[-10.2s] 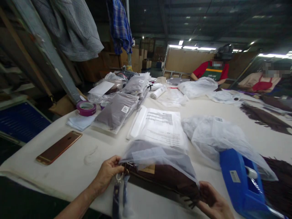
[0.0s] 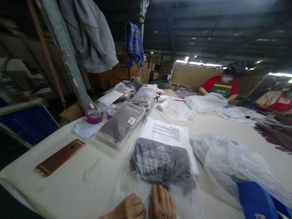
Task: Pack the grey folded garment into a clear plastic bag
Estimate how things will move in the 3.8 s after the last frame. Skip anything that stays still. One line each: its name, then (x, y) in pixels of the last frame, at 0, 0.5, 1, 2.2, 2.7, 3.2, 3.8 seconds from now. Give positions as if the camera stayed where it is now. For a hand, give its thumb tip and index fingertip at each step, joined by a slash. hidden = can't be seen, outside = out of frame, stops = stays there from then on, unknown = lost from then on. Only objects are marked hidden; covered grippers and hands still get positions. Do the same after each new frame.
dark grey folded garment: (162, 163) (162, 161) (162, 162) (163, 162) (158, 181) (158, 178) (159, 179)
clear plastic bag: (159, 179) (159, 178) (159, 180) (161, 173) (157, 184) (157, 182) (154, 181)
left hand: (146, 212)/(142, 215) (149, 209)/(150, 198) (140, 189)/(149, 183) (126, 172)/(125, 176) (123, 168)/(121, 176) (121, 167)/(119, 172) (163, 189)/(169, 171)
right hand: (156, 195)/(153, 186) (162, 199)/(159, 189) (162, 211)/(162, 197) (201, 208)/(193, 202) unknown

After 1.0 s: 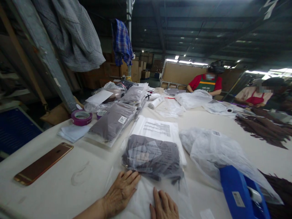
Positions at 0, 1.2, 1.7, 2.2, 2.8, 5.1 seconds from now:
dark grey folded garment: (153, 158) (154, 157) (150, 176) (150, 173) (151, 173) (148, 172)
clear plastic bag: (151, 174) (152, 167) (149, 179) (148, 176) (146, 176) (145, 174)
left hand: (132, 185)/(141, 178) (117, 171)/(116, 175) (115, 167)/(113, 175) (112, 166)/(111, 172) (155, 182)/(159, 165) (156, 183)/(159, 164)
right hand: (154, 202)/(154, 190) (188, 194)/(182, 190) unknown

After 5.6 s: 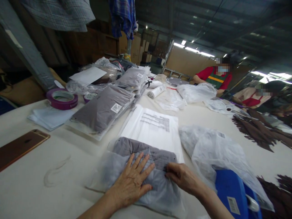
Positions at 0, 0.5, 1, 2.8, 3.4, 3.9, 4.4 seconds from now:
dark grey folded garment: (142, 173) (141, 171) (145, 173) (138, 172) (146, 174) (137, 168) (139, 164)
clear plastic bag: (139, 176) (138, 174) (143, 175) (138, 175) (145, 177) (136, 170) (138, 166)
left hand: (150, 187)/(155, 165) (149, 185)/(155, 166) (140, 179)/(148, 163) (115, 160)/(123, 154) (118, 166)/(124, 153) (111, 163)/(118, 148) (110, 164)/(118, 148)
right hand: (167, 173)/(170, 178) (164, 192)/(167, 177) (146, 194)/(154, 180) unknown

